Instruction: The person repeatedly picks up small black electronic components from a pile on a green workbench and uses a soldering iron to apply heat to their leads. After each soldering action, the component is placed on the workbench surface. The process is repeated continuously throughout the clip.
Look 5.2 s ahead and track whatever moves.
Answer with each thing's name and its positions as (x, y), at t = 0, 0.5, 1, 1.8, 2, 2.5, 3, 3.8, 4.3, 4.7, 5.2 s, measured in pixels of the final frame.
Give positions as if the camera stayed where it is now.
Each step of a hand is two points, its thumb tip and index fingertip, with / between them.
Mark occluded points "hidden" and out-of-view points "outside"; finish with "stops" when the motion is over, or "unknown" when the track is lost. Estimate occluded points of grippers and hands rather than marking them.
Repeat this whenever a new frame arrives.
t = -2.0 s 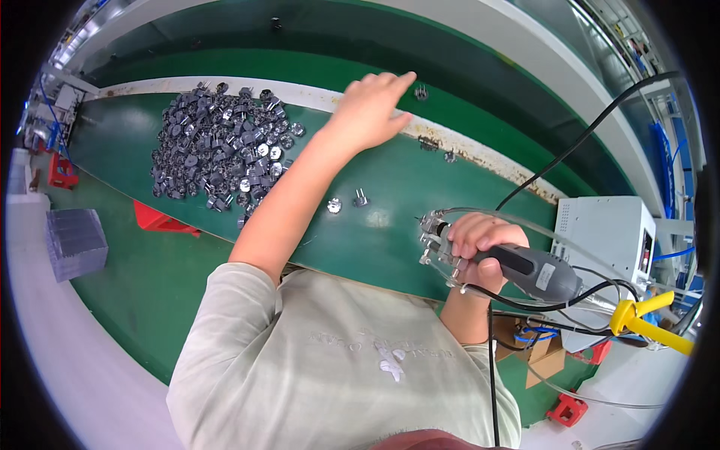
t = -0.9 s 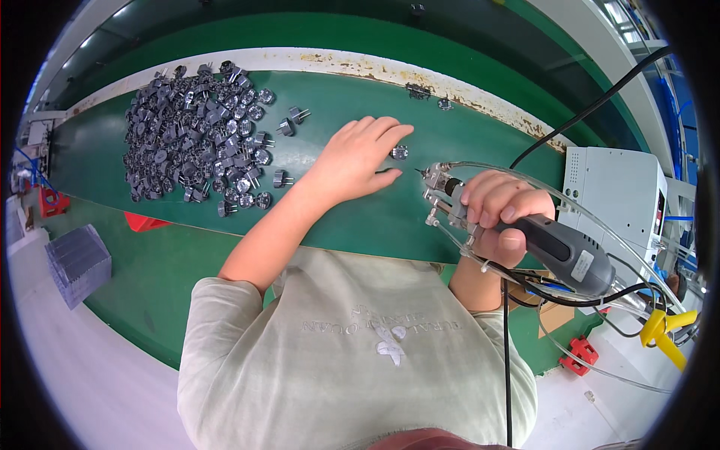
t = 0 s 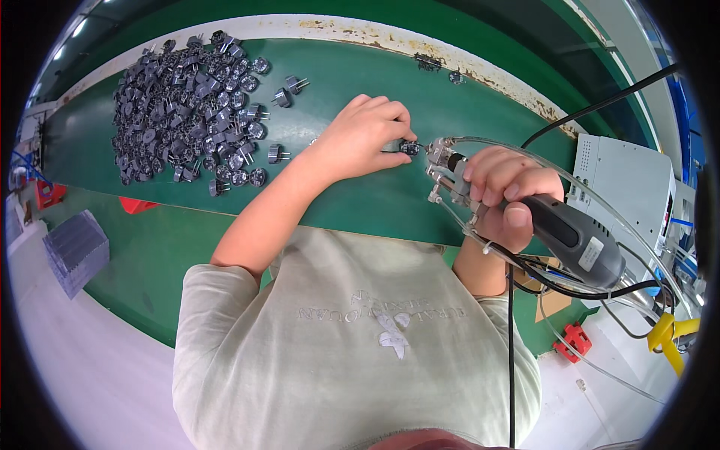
gray corded electric tool: (551, 224) (546, 218) (587, 255) (573, 244) (575, 241) (578, 249) (570, 241) (544, 223) (539, 217) (533, 206) (562, 246)
small black two-pin component: (409, 147) (410, 148) (420, 116) (397, 138) (381, 153) (396, 147) (401, 148) stops
left hand: (402, 160)/(407, 141) (402, 160)/(408, 141) (403, 158)/(403, 120) (396, 155)/(408, 145) (386, 173)/(401, 157) (387, 159)/(392, 137) (396, 158)/(398, 140) (394, 161)/(403, 144) stops
right hand: (513, 218)/(512, 190) (491, 199)/(496, 185) (571, 283)/(574, 237) (557, 251)/(558, 222) (554, 241)/(559, 215) (553, 241)/(558, 221) (534, 236)/(540, 207) (513, 225)/(514, 196) (495, 227)/(506, 191) (459, 178)/(482, 173) (527, 264)/(535, 219)

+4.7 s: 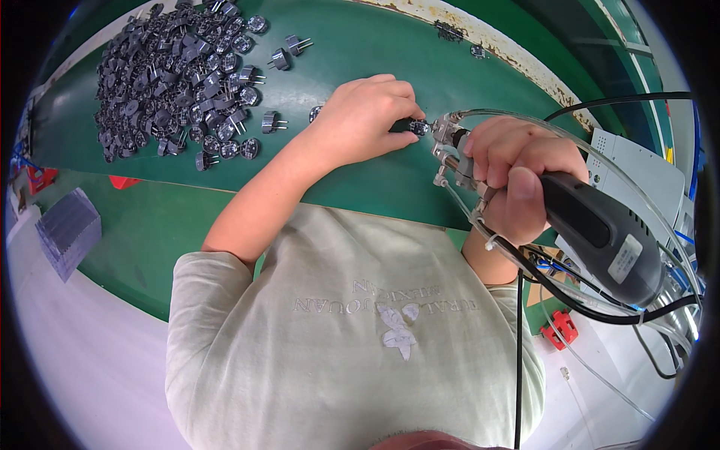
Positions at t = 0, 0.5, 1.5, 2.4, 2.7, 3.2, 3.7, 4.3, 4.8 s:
gray corded electric tool: (569, 210) (594, 261) (553, 237) (599, 245) (601, 230) (590, 238) (582, 231) (565, 220) (592, 264)
small black two-pin component: (419, 127) (417, 124) (418, 128) outside hidden hidden hidden hidden hidden
small black two-pin component: (296, 45) (296, 45) (296, 45) (317, 40) (327, 38) (425, 125) (428, 132) (428, 135) (429, 139)
left hand: (408, 136)/(414, 118) (405, 133)/(415, 114) (401, 133)/(414, 117) (336, 25)/outside (327, 50)/(335, 34) (408, 139)/(428, 109) (408, 142)/(415, 118) (411, 142)/(416, 122) (406, 138)/(420, 121)
right hand: (491, 167)/(516, 164) (558, 277)/(568, 225) (464, 206)/(497, 193) (570, 264)/(575, 202) (575, 238)/(574, 196) (543, 216)/(545, 203) (527, 208)/(537, 195) (479, 179)/(510, 179) (551, 263)/(550, 223)

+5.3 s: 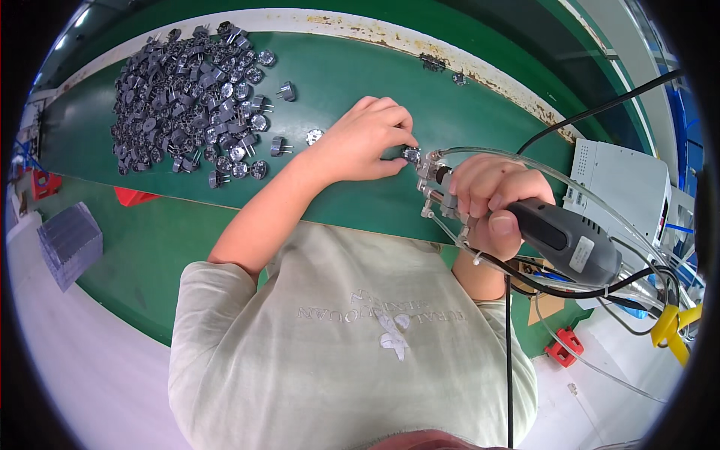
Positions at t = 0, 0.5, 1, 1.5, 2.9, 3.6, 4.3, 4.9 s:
gray corded electric tool: (542, 226) (530, 208) (565, 235) (556, 232) (547, 224) (551, 237) (536, 230) (580, 258)
small black two-pin component: (411, 154) (411, 158) outside stops
small black two-pin component: (315, 137) (315, 137) (315, 137) (388, 138) (414, 150) (417, 152) (414, 150) (421, 38)
left hand: (399, 163)/(411, 147) (401, 163)/(409, 151) (382, 64)/(389, 30) (384, 146)/(394, 129) (404, 161)/(413, 143) (399, 160)/(413, 143) (401, 159)/(414, 144) (409, 59)/(410, 38)
right hand: (493, 223)/(495, 202) (451, 208)/(478, 194) (535, 255)/(525, 202) (513, 241)/(512, 199) (493, 203)/(502, 192) (501, 236)/(510, 207) (463, 202)/(483, 197) (542, 279)/(558, 217)

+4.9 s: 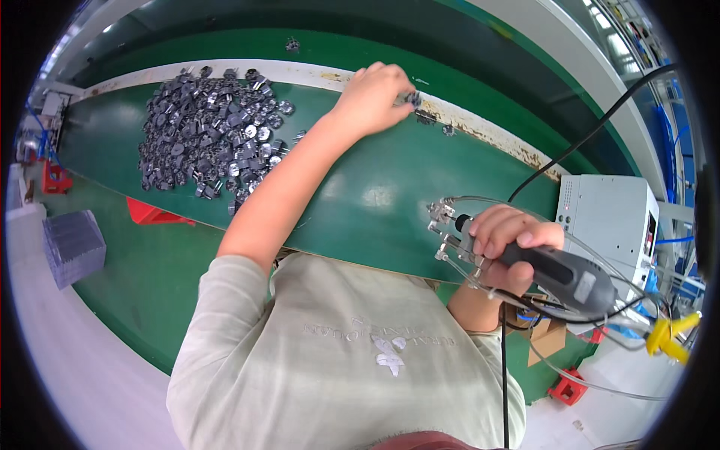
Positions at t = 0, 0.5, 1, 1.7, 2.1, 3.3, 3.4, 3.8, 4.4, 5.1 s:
gray corded electric tool: (544, 265) (523, 226) (533, 255) (524, 246) (519, 243) (507, 236) (503, 237) (522, 264) (508, 243) (544, 268)
small black two-pin component: (412, 99) (411, 59) (411, 59) hidden hidden hidden hidden hidden hidden hidden
small black two-pin component: (300, 137) (350, 159) (402, 184) (407, 196) (405, 196) (403, 197) (403, 197) (402, 196) (400, 197) (397, 186)
left hand: (406, 114)/(408, 96) (331, 149)/(337, 134) (402, 192)/(408, 175) (395, 211)/(403, 193) (394, 210)/(401, 194) (397, 209)/(403, 196) (396, 209)/(402, 196) (395, 206)/(403, 192) (396, 207)/(404, 195) (393, 189)/(398, 179)
right hand: (510, 285)/(523, 234) (482, 219)/(497, 201) (476, 246)/(497, 237) (484, 239)/(489, 227) (479, 238)/(485, 224) (455, 218)/(470, 216) (440, 213)/(461, 214) (483, 263)/(494, 241) (468, 240)/(474, 228) (508, 283)/(510, 248)

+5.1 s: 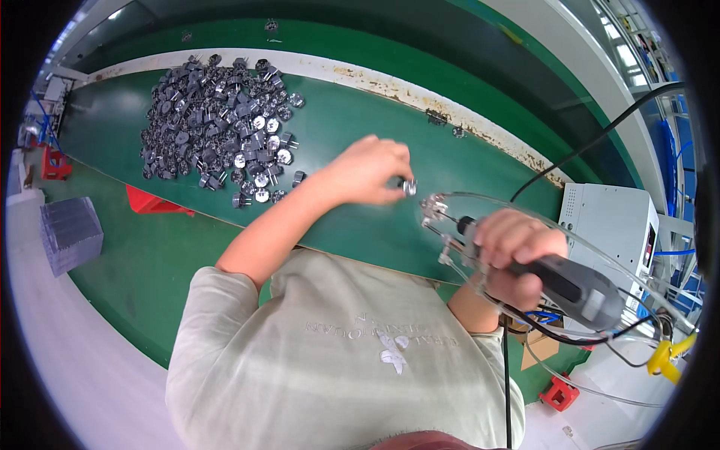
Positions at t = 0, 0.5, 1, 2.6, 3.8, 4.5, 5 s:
gray corded electric tool: (551, 274) (527, 251) (535, 249) (525, 268) (507, 253) (514, 265) (505, 268)
small black two-pin component: (408, 187) (434, 47) (434, 47) hidden hidden hidden hidden
small black two-pin component: hidden hidden (399, 144) (424, 186) stops
left hand: (400, 188)/(405, 178) (337, 102)/(320, 64) (411, 202)/(424, 165) (396, 216)/(406, 201) stops
right hand: (517, 288)/(519, 253) (499, 263)/(500, 229) (505, 262)/(505, 225) (495, 274)/(499, 250) (450, 236)/(467, 231) (484, 270)/(486, 248) (454, 269)/(471, 250)

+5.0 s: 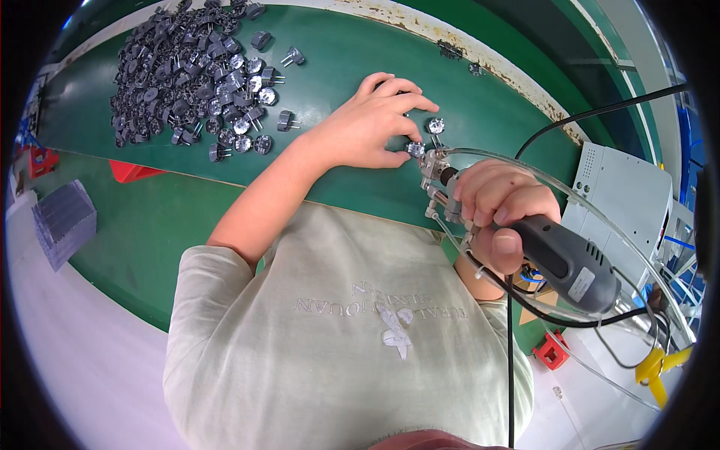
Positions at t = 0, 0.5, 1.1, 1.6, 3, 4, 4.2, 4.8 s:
gray corded electric tool: (544, 242) (547, 232) (589, 251) (574, 222) (553, 202) (563, 214) (563, 213) (545, 206)
small black two-pin component: (416, 148) (416, 152) outside hidden hidden hidden hidden hidden
small black two-pin component: (434, 126) (434, 126) (434, 126) (419, 130) (422, 133) stops
left hand: (400, 154)/(409, 142) (402, 157)/(412, 146) (431, 117)/(446, 90) (410, 139)/(420, 124) (410, 143)/(415, 128) stops
right hand: (483, 236)/(503, 213) (498, 240)/(513, 208) (562, 263)/(565, 217) (532, 212)/(538, 187) (485, 159)/(505, 165) (528, 211)/(524, 186) (524, 210)/(522, 184) (483, 198)/(504, 178)

